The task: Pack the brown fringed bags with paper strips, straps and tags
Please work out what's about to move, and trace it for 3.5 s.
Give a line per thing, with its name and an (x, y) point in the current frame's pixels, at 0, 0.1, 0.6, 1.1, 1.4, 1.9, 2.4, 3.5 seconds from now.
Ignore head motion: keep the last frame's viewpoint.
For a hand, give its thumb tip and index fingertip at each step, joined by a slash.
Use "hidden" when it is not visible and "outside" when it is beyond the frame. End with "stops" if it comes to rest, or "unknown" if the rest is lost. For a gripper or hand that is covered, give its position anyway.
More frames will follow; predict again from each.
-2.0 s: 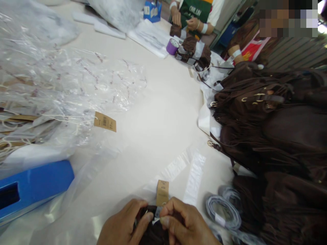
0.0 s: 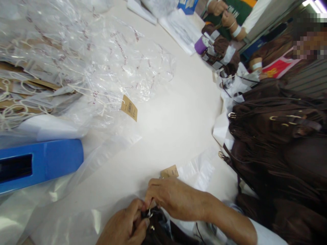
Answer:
brown fringed bag: (162, 231) (163, 231) (162, 235) (161, 236) (160, 239) outside (182, 244) (153, 238)
brown cardboard hang tag with string: (169, 173) (169, 173) (171, 175) (173, 179) (176, 188) (182, 182) (180, 157) (158, 180)
left hand: (143, 218)/(146, 218) (144, 219)/(148, 217) (148, 219)/(152, 214) (149, 216)/(151, 212) (147, 215)/(150, 208) unknown
right hand: (157, 202)/(148, 211) (157, 201)/(149, 209) (168, 204)/(160, 205) (173, 211)/(170, 213) (177, 232)/(171, 230) (174, 213)/(170, 209) (175, 185)/(172, 187) (162, 211)/(159, 211)

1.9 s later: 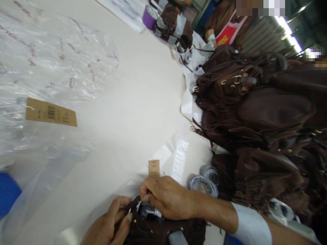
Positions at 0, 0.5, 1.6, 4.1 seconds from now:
brown fringed bag: (161, 228) (162, 223) (131, 233) (139, 232)
brown cardboard hang tag with string: (154, 169) (141, 148) (128, 177) (107, 186)
right hand: (150, 201)/(144, 200) (140, 177)/(137, 180) (135, 205)/(134, 206) (116, 212)/(118, 210)

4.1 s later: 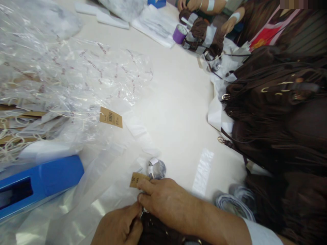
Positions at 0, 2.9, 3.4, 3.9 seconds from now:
brown fringed bag: (163, 233) (149, 228) stops
brown cardboard hang tag with string: (138, 181) (147, 182) stops
left hand: (136, 219)/(142, 223) (135, 208)/(134, 191) unknown
right hand: (145, 206)/(146, 205) (149, 202)/(142, 211) (144, 203)/(143, 208) (148, 205)/(146, 211)

